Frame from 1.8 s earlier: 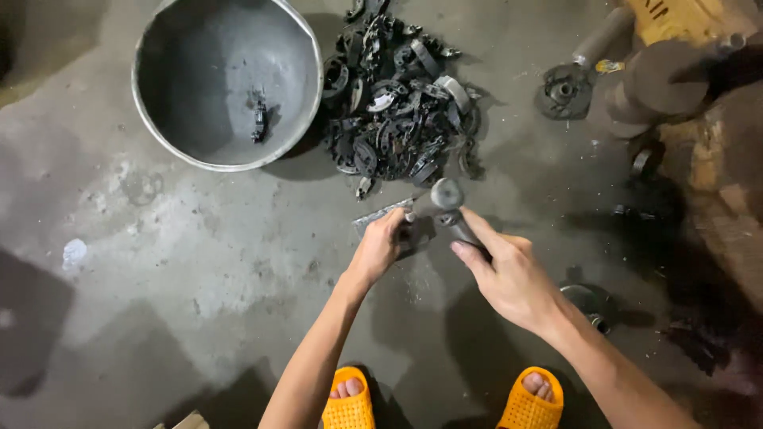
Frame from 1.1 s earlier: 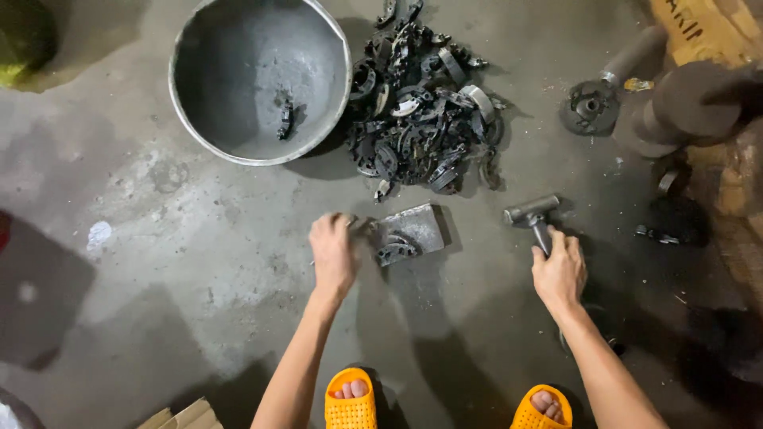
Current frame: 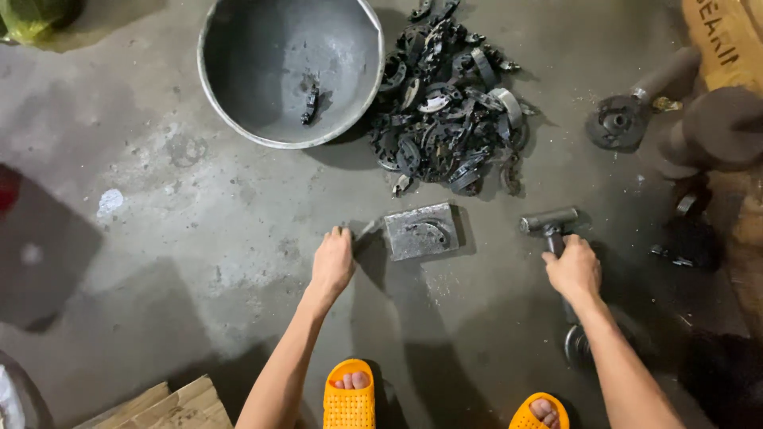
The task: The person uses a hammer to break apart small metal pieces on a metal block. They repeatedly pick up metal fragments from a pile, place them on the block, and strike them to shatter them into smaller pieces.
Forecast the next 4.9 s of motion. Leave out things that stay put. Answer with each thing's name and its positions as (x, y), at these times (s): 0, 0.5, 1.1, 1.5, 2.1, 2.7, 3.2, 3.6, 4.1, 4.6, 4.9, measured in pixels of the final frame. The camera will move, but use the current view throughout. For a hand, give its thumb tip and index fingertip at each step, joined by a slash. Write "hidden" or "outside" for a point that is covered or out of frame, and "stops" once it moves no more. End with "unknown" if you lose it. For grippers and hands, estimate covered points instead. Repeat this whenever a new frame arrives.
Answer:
metal hammer: (554, 238) (540, 264) (508, 258) (438, 199) (455, 194) (466, 219) (452, 225) (538, 234) (537, 233) (552, 216) (550, 214)
steel chisel: (358, 235) (408, 203) (416, 208) (415, 208) (417, 211) (417, 216) (405, 216) (350, 215) (349, 229) stops
curved dark metal clutch shoe: (427, 230) (427, 230) (427, 230) (427, 230) (427, 230) (427, 230) (427, 230) (427, 230) (448, 281) (322, 128) (298, 30)
left hand: (347, 255)/(349, 243) (418, 216)/(418, 212) (417, 217)/(421, 215) (414, 218)/(421, 215) (416, 222)/(423, 215) (419, 229)/(423, 225) (409, 228)/(413, 222) (360, 230)/(349, 215) (437, 279)/(437, 273) (314, 134)/(333, 142) (405, 183)/(394, 165)
right hand: (548, 256)/(565, 245) (513, 263)/(522, 291) (490, 266)/(502, 291) (451, 215)/(442, 184) (456, 216)/(457, 188) (467, 236)/(466, 204) (454, 243)/(456, 214) (537, 254)/(543, 229) (532, 249)/(546, 236) (545, 230)/(562, 220) (542, 229)/(560, 218)

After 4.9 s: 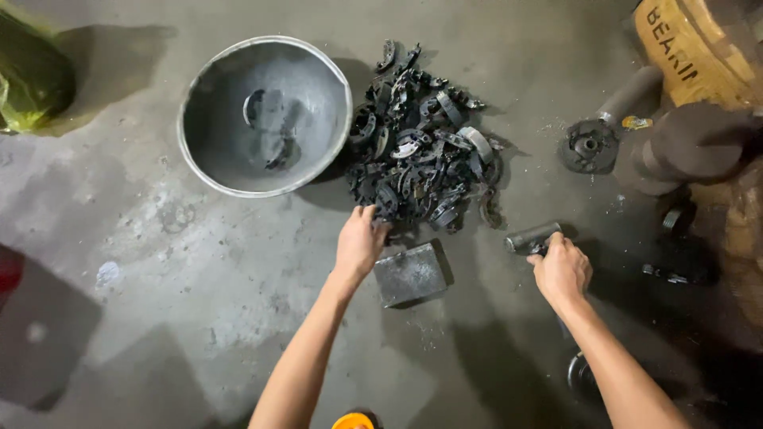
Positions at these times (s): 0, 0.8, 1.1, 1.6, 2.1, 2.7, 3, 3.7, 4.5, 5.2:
metal hammer: (539, 244) (542, 244) (540, 250) (541, 249) (544, 249) (528, 270) (466, 280) (444, 285) (438, 281) (469, 264)
curved dark metal clutch shoe: (380, 219) (390, 233) (294, 177) (278, 139) (278, 139) (278, 139) hidden hidden hidden hidden
curved dark metal clutch shoe: hidden hidden hidden (374, 220) (371, 243) (415, 280) (412, 276) (401, 280) (407, 283) (405, 288)
left hand: (390, 230)/(378, 213) (367, 229)/(373, 233) (305, 178)/(305, 182) (385, 235)/(373, 226) (365, 248)/(362, 236) (422, 297)/(409, 280) (418, 301)/(411, 284) (414, 300)/(410, 289) (413, 304)/(409, 295) (400, 301)/(399, 292)
right hand: (533, 260)/(549, 248) (535, 260)/(553, 249) (536, 262)/(552, 249) (534, 260)/(552, 248) (539, 260)/(555, 249) (514, 285)/(526, 274) (460, 298)/(467, 302) (441, 301)/(458, 288) (429, 288)/(451, 302) (465, 279)/(478, 285)

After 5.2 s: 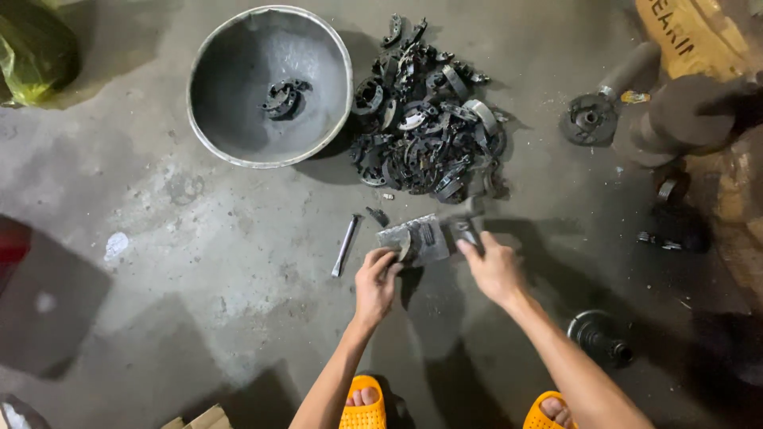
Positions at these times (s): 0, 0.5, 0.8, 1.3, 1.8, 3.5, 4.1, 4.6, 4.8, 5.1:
metal hammer: (466, 229) (501, 213) (501, 210) (506, 207) (446, 253) (436, 244) (443, 224) (462, 229) (432, 252) (466, 229)
curved dark metal clutch shoe: (405, 248) (287, 158) (273, 123) stops
curved dark metal clutch shoe: hidden hidden hidden (368, 198) (360, 240) (403, 243) stops
left hand: (400, 264)/(399, 255) (301, 157)/(300, 158) (342, 175)/(343, 155) (369, 201)/(363, 198) (353, 243)/(362, 248) (413, 262)/(405, 253) (413, 263)/(402, 254) stops
right hand: (463, 243)/(475, 250) (496, 236)/(512, 242) (500, 230)/(516, 238) (501, 224)/(518, 234) (443, 271)/(453, 273) (434, 263)/(448, 251) (432, 242)/(452, 255) (440, 248)/(453, 242) (435, 271)/(447, 272) (446, 244)/(454, 248)

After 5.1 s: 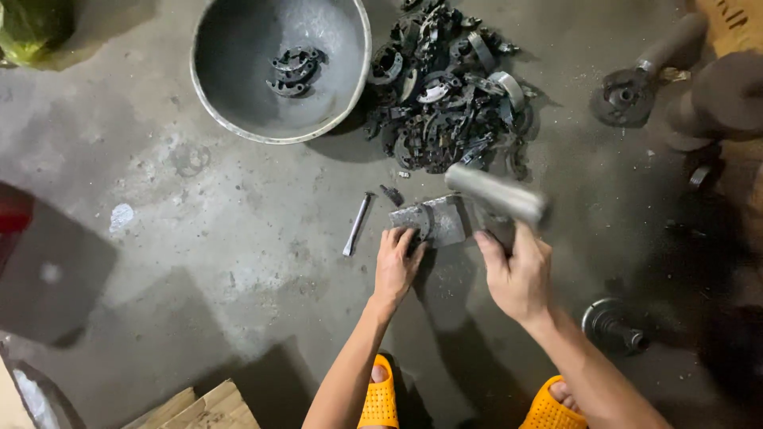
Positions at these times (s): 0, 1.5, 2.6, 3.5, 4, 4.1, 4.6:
metal hammer: (498, 214) (474, 227) (501, 220) (519, 218) stops
steel chisel: (356, 224) (356, 224) (356, 224) (360, 202) (427, 200) (432, 201) (435, 206)
curved dark metal clutch shoe: (423, 222) (422, 232) (437, 230) (452, 225) stops
left hand: (427, 245)/(417, 235) (421, 238)/(415, 230) (426, 236)/(416, 236) (358, 219)/(354, 222) (423, 212)/(429, 207) (424, 213)/(432, 210) (425, 215)/(432, 214)
right hand: (475, 229)/(483, 234) (471, 247)/(484, 250) (473, 232)/(490, 241) (517, 242)/(536, 238) stops

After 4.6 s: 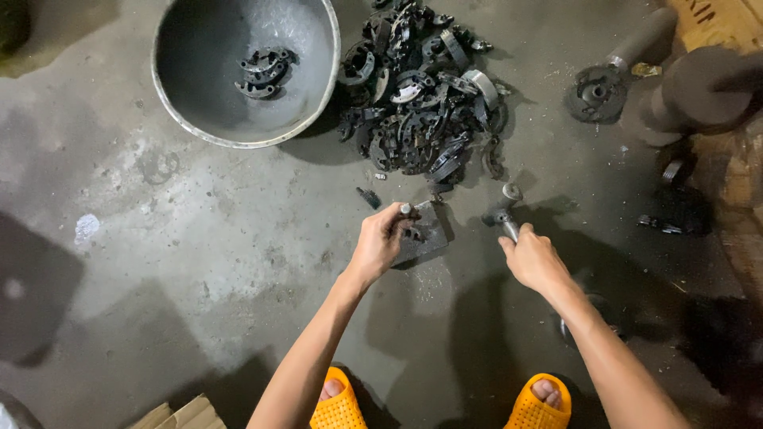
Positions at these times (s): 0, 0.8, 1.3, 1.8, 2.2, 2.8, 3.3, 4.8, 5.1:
metal hammer: (507, 220) (483, 227) (467, 230) (468, 230) (480, 229) (475, 233) (491, 240) (535, 221) (537, 223)
steel chisel: (404, 214) (416, 221) (407, 223) (383, 206) (413, 218) (420, 222) (430, 222) (319, 244) (319, 244)
left hand: (406, 219)/(413, 218) (411, 225)/(421, 225) (405, 229)/(414, 227) (400, 209)/(401, 203) (420, 227)/(423, 224) (424, 227)/(427, 228) (418, 238)/(432, 223) (403, 230)/(402, 227) (411, 235)/(422, 217)
right hand: (505, 242)/(525, 237) (484, 254)/(492, 255) (468, 261)/(474, 244) (467, 254)/(475, 262) (481, 252)/(485, 257) (477, 264)/(478, 256) (487, 272)/(496, 243) (540, 256)/(552, 238) (541, 255)/(553, 238)

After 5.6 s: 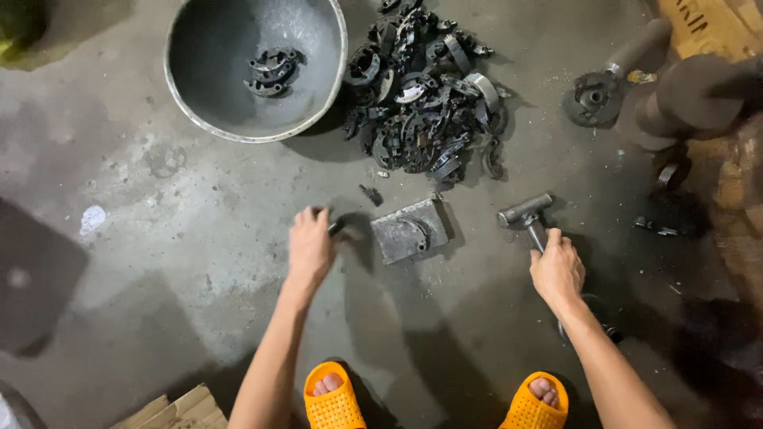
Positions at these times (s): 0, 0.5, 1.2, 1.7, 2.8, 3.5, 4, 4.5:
metal hammer: (533, 223) (529, 242) (503, 251) (493, 252) (453, 209) (444, 207) (423, 201) (414, 201)
steel chisel: (330, 229) (371, 194) (406, 206) (411, 209) (413, 210) (407, 214) (397, 212) (394, 215)
left hand: (340, 235)/(334, 217) (388, 206)/(380, 195) (410, 213)/(413, 209) (414, 217)/(416, 213) (412, 218)/(419, 215) (407, 223)/(412, 218) (404, 217)/(408, 218) (399, 225)/(404, 224)
right hand: (536, 255)/(547, 240) (507, 256)/(515, 277) (484, 268)/(497, 281) (479, 272)/(487, 276) (460, 235)/(456, 200) (450, 235)/(447, 199) (437, 225)/(430, 192) (433, 230)/(417, 192)

